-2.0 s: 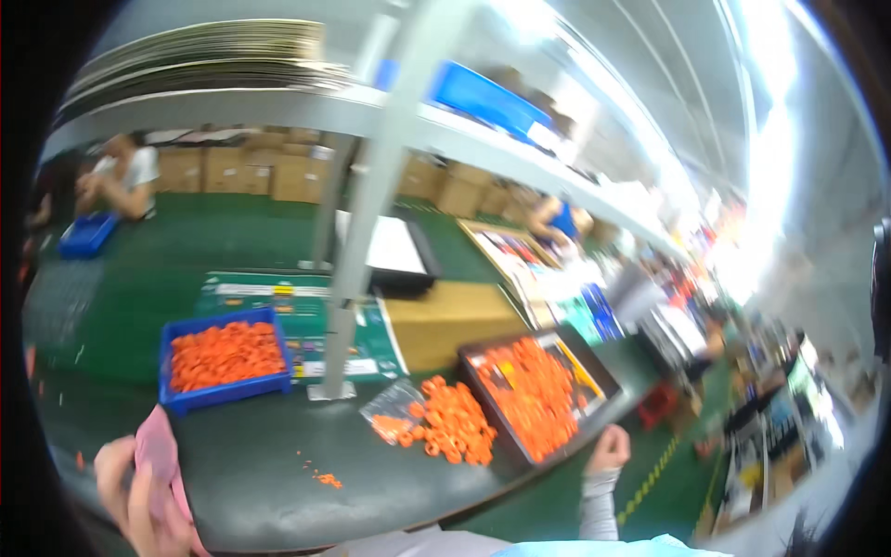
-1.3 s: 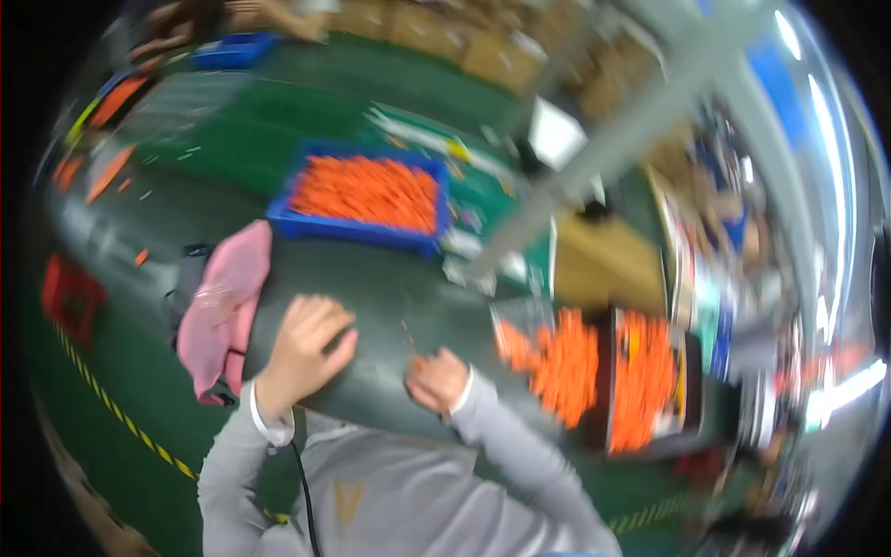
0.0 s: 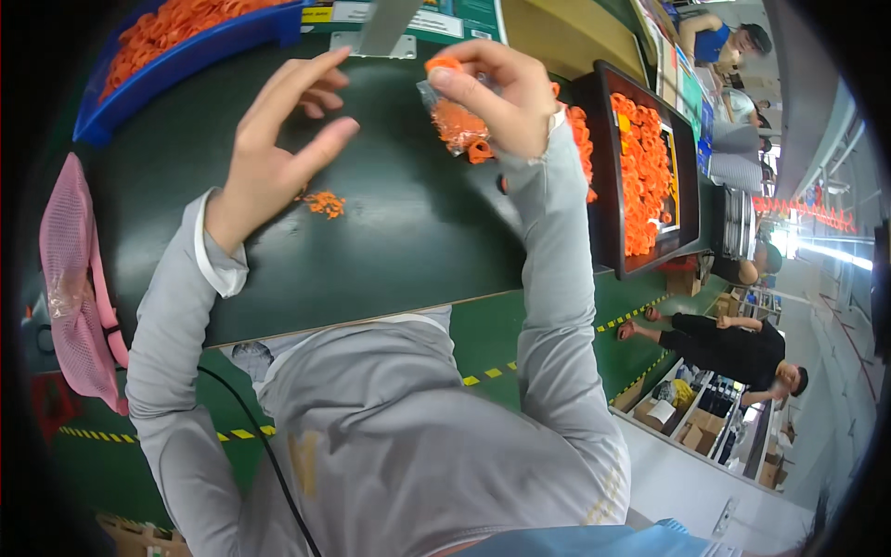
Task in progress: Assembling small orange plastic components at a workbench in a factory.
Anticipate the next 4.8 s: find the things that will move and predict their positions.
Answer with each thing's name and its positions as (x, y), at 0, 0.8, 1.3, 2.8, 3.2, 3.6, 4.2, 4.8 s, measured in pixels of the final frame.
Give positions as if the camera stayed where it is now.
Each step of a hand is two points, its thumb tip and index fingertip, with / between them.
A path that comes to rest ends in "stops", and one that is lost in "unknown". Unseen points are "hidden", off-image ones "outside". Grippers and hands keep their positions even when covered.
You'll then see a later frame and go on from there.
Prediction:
orange plastic ring housing: (443, 65) (374, 94) (326, 120) (335, 150) (340, 155) (338, 155) (336, 163) (299, 131)
left hand: (339, 120)/(348, 56) (281, 74)/(279, 73) (333, 130)/(339, 113) (355, 166)/(336, 141) (355, 173)/(339, 144) (352, 171)/(336, 147) (349, 180)/(332, 164) (280, 132)/(295, 102)
right hand: (433, 85)/(437, 72) (327, 195)/(311, 179) (367, 111)/(367, 103) (355, 142)/(351, 133) (357, 152)/(353, 139) (359, 153)/(357, 139) (360, 158)/(354, 151) (383, 120)/(379, 109)

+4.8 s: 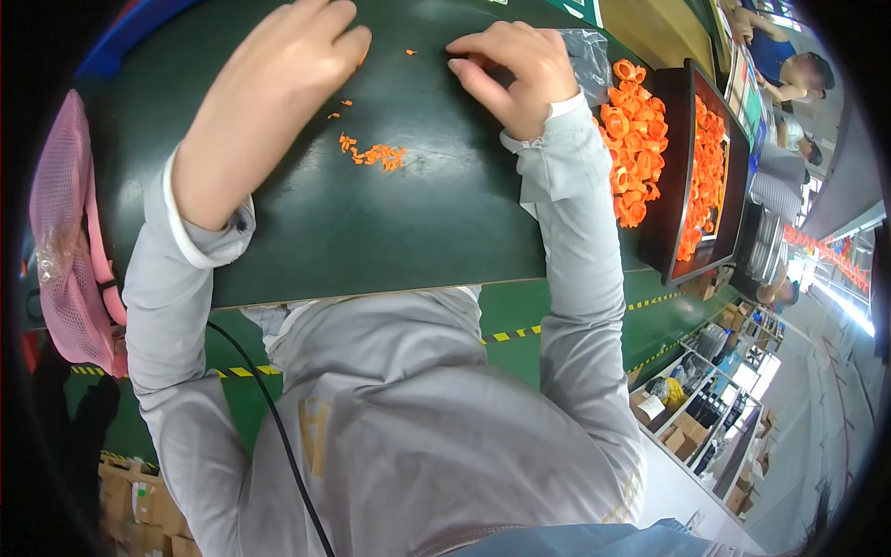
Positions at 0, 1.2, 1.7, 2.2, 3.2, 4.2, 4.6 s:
orange plastic ring housing: (361, 61) (409, 64) (404, 55) (413, 90) (410, 87) (399, 104) (405, 106)
tiny orange plastic pin: (411, 52) hidden hidden (425, 77) (425, 74) hidden hidden
left hand: (335, 59)/(361, 25) (415, 72)/(433, 47) (412, 58)/(434, 47) (417, 110)/(416, 85) (408, 108)/(413, 80) (389, 105)/(393, 95) (389, 103)/(394, 93)
right hand: (458, 66)/(456, 52) (446, 62)/(456, 46) (456, 60)/(457, 47) (435, 88)/(436, 78) (439, 86)/(441, 74) (422, 104)/(412, 88) (424, 99)/(418, 85)

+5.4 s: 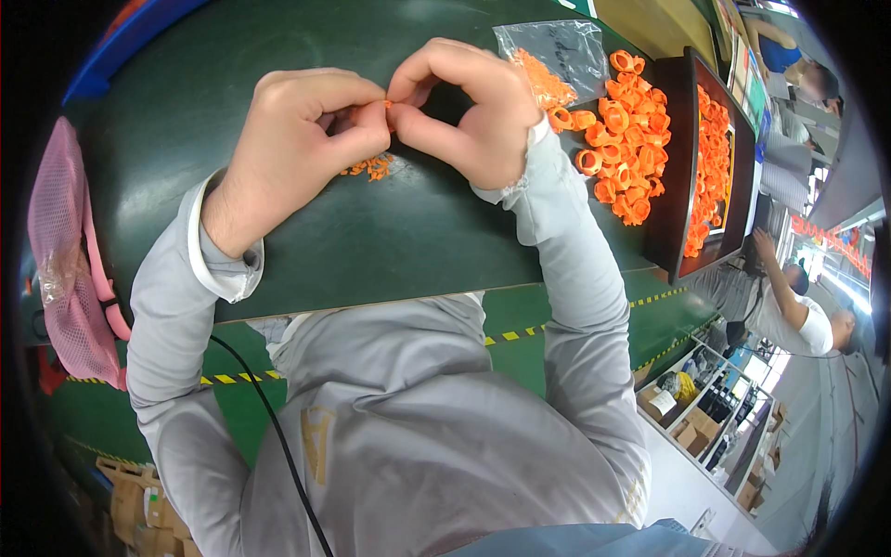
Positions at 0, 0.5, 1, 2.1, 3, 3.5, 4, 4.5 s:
orange plastic ring housing: (388, 111) (398, 83) (397, 99) hidden hidden hidden hidden hidden
orange plastic ring housing: hidden hidden hidden hidden (376, 23) (269, 20) (307, 40) (351, 68)
left hand: (375, 113)/(377, 106) (367, 74)/(389, 74) (370, 94)/(378, 106) unknown
right hand: (399, 117)/(398, 99) (392, 116)/(404, 78) (398, 128)/(399, 94) (559, 86)/(548, 51) (373, 47)/(384, 22) (388, 76)/(372, 42) (355, 114)/(348, 100) (401, 46)/(408, 32)

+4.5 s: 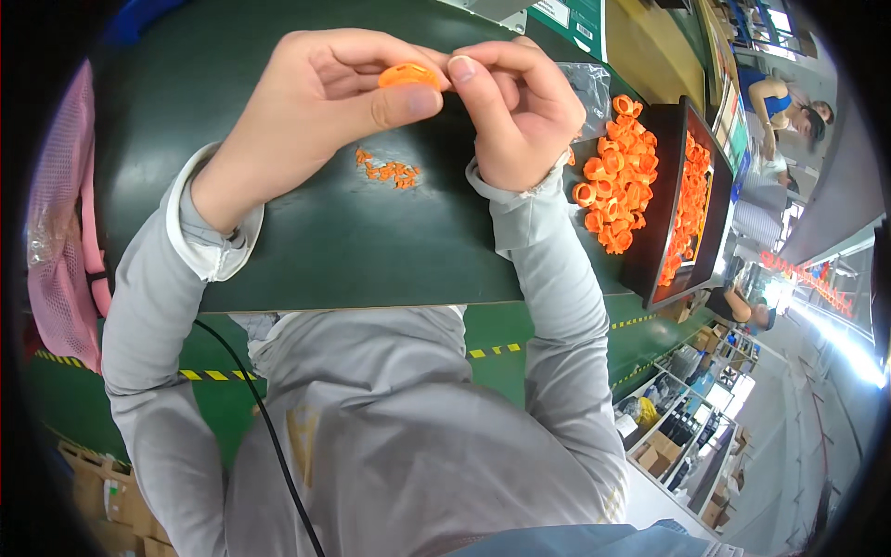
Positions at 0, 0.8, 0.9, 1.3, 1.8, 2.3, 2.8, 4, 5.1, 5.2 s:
orange plastic ring housing: (408, 78) (410, 90) (409, 89) (383, 77) (401, 96) (404, 95) (405, 101) (400, 110) (398, 126) (393, 130)
left hand: (428, 100)/(444, 78) (427, 109)/(448, 74) (427, 105)/(450, 71) (396, 99)/(397, 62) (402, 124)/(393, 93) (403, 115)/(409, 90) (404, 118)/(407, 97) (398, 125)/(398, 107) (383, 124)/(377, 119) (377, 128)/(373, 124)
right hand: (450, 66)/(459, 55) (463, 73)/(460, 61) (465, 73)/(465, 60) (440, 86)/(449, 74) (423, 95)/(431, 83) (419, 97)/(425, 86) (424, 99)/(428, 90) (428, 93)/(432, 91) (429, 93)/(423, 90) (415, 127)/(414, 105)

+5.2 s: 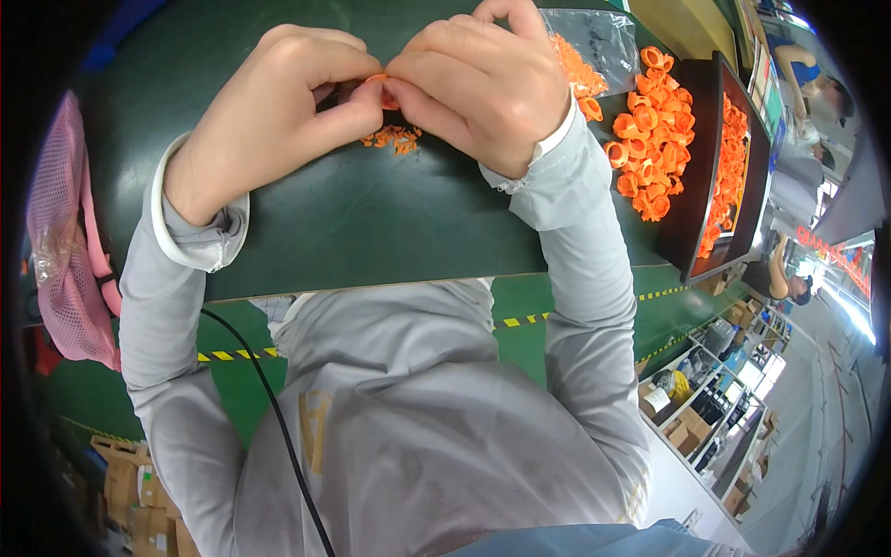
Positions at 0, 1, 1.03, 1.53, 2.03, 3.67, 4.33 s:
orange plastic ring housing: (386, 92) (388, 103) (387, 103) (394, 101) (390, 101) (408, 25) (398, 48)
left hand: (369, 92)/(365, 88) (356, 90)/(356, 109) (356, 90)/(357, 109) (371, 90)/(371, 112) (361, 90)/(361, 111) (387, 34)/(409, 27) (402, 59)/(406, 45)
right hand: (410, 85)/(401, 60) (411, 92)/(413, 67) (410, 93)/(411, 66) (418, 67)/(412, 56) (415, 86)/(408, 70) (407, 56)/(418, 18) (427, 50)/(420, 32)

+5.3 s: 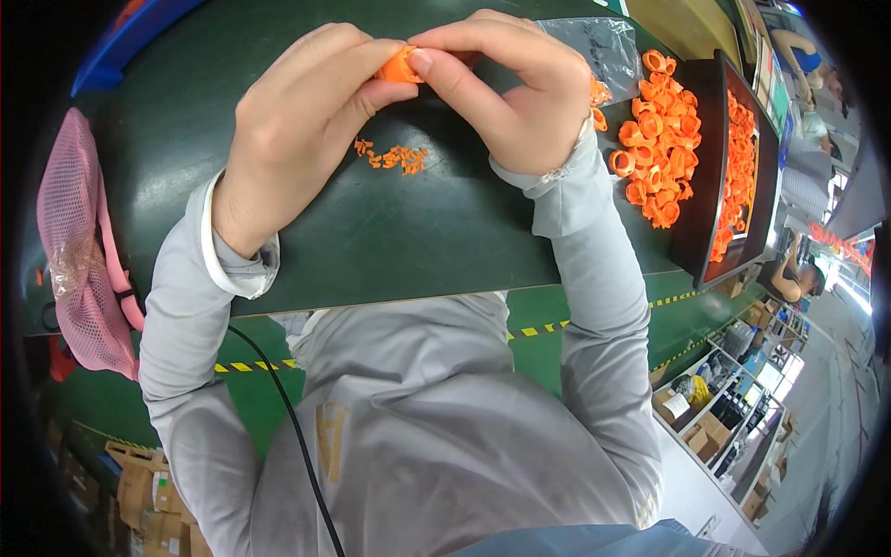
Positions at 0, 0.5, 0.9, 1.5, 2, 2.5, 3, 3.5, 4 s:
orange plastic ring housing: (401, 65) (400, 67) (399, 65) (389, 85) (395, 97) (395, 106) stops
left hand: (405, 87)/(401, 54) (408, 89)/(402, 59) (406, 86)/(404, 51) (371, 81)/(374, 71) (377, 101)/(374, 98) (376, 105)/(372, 102) (382, 107)/(379, 103) (381, 102)/(381, 91) (381, 101)/(390, 85)
right hand: (429, 57)/(419, 35) (420, 67)/(411, 56) (416, 63)/(408, 43) (403, 83)/(400, 68) (413, 102)/(395, 82) (415, 95)/(402, 77) (411, 101)/(406, 85) (412, 92)/(412, 75) (421, 90)/(417, 76)

